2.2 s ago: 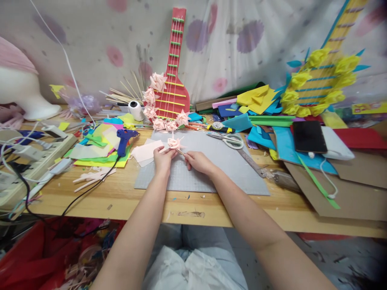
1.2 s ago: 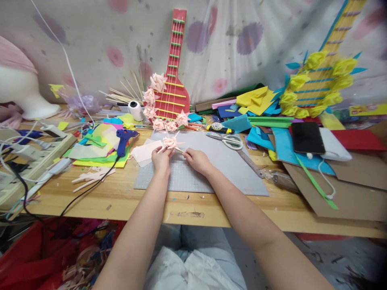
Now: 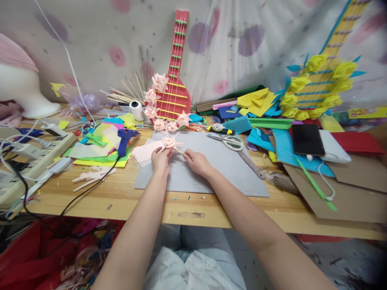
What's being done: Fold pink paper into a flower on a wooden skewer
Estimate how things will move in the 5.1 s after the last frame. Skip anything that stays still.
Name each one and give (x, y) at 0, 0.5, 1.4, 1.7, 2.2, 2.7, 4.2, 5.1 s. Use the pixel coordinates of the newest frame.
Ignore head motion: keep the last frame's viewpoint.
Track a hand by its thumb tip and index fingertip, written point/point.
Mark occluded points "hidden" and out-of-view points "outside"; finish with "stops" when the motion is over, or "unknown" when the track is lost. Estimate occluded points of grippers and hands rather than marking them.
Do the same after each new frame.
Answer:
pink paper flower: (169, 143) (170, 142) (164, 140) (174, 142) (193, 142) (191, 146) (188, 147) (186, 145)
wooden skewer: (181, 151) (181, 153) (180, 159) (190, 140) (194, 140) (190, 141) (183, 142) (184, 148)
left hand: (172, 147)/(162, 147) (172, 147)/(164, 147) (165, 146)/(159, 146) (174, 148)/(166, 146) (184, 150)/(179, 148) (183, 149)/(178, 147) (178, 148)/(178, 149) (180, 146)/(177, 149)
right hand: (183, 155)/(184, 158) (183, 155)/(184, 164) (187, 165)/(190, 165) (190, 152)/(192, 149) (192, 148)/(195, 150) (191, 151)/(193, 152) (188, 154)/(189, 154) (188, 157)/(187, 157)

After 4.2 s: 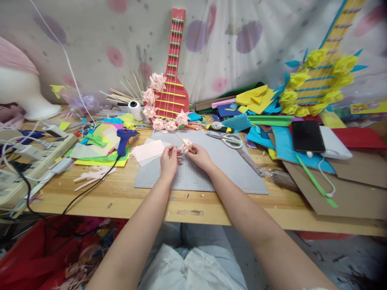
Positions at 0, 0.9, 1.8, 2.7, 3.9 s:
pink paper flower: (187, 146) (185, 144) (181, 141) (178, 144) (177, 142)
wooden skewer: (182, 141) (183, 147) (186, 148) (185, 150) (183, 151)
left hand: (177, 147)/(176, 148) (178, 145)/(176, 148) (178, 147)/(173, 144) (179, 152)/(172, 141) (175, 148)/(170, 143)

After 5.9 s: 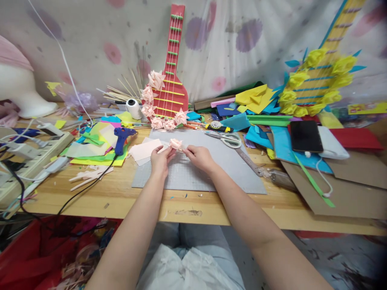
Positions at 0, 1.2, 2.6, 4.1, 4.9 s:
pink paper flower: (176, 145) (175, 145) (173, 142) (188, 142) (187, 144)
wooden skewer: (184, 151) (183, 151) (182, 151) (193, 145) (191, 146)
left hand: (171, 147)/(162, 146) (174, 150)/(165, 148) (173, 146)/(163, 145) (180, 153)/(175, 148) (181, 156)/(177, 148)
right hand: (184, 150)/(186, 156) (182, 151)/(183, 159) (181, 153)/(183, 155) (188, 149)/(191, 150) (189, 150)/(192, 151)

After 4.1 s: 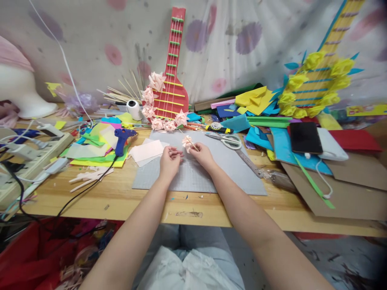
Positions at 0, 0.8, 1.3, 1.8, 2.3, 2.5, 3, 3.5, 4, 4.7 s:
pink paper flower: (188, 143) (187, 145) (185, 145) (182, 148) (180, 148) (180, 148) (177, 145) (176, 141) stops
wooden skewer: (193, 146) (192, 147) (190, 149) (187, 151) (187, 149) (188, 149) (186, 147) (181, 149) stops
left hand: (180, 155)/(175, 150) (181, 157)/(177, 149) (182, 155)/(177, 148) (179, 149)/(171, 148) (178, 151)/(171, 143) (178, 151)/(171, 142) (176, 149)/(171, 145) (175, 151)/(170, 139) (174, 149)/(170, 141) (172, 148)/(167, 144)
right hand: (189, 150)/(191, 151) (189, 151)/(192, 152) (187, 152)/(189, 154) (186, 158)/(185, 156) (187, 154)/(187, 155) (187, 154)/(187, 154) (182, 151)/(187, 148) (184, 150)/(186, 152) (182, 153)/(185, 157) (181, 154)/(184, 156)

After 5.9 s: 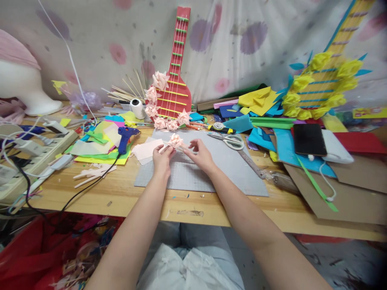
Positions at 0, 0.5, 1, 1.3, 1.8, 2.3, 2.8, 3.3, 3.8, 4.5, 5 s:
left hand: (173, 147)/(163, 146) (179, 148)/(169, 144) (180, 148)/(170, 145) (179, 147)/(168, 146) (171, 146)/(159, 149) (171, 145)/(161, 148) (169, 146)/(161, 147) (170, 147)/(160, 148) (169, 148)/(158, 148) (173, 139)/(163, 139) (169, 138)/(159, 138)
right hand: (184, 151)/(189, 144) (190, 144)/(192, 144) (191, 144)/(192, 146) (191, 144)/(193, 146) (183, 155)/(188, 151) (183, 154)/(191, 155) (184, 155)/(192, 156) (183, 156)/(192, 158) (183, 156)/(190, 158) (186, 150)/(186, 153) (184, 149)/(183, 149)

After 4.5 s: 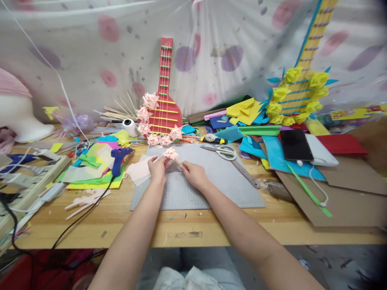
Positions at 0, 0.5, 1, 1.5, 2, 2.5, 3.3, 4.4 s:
pink paper flower: (171, 154) (167, 154) (160, 156) (174, 160) (188, 161) (187, 162) stops
wooden skewer: (178, 163) (178, 163) (174, 169) (183, 152) (191, 153) (191, 150) (187, 152) (184, 152)
left hand: (167, 157)/(157, 157) (163, 156)/(153, 156) (155, 158)/(146, 160) (169, 160)/(159, 159) (173, 160)/(165, 159) (181, 166)/(177, 160) (180, 165)/(178, 161) (180, 165)/(175, 158)
right hand: (181, 167)/(181, 169) (178, 166)/(178, 165) (180, 175)/(181, 175) (184, 162)/(188, 164) (187, 161)/(190, 163) (188, 162)/(190, 163) (186, 164)/(189, 165) (186, 165)/(188, 166)

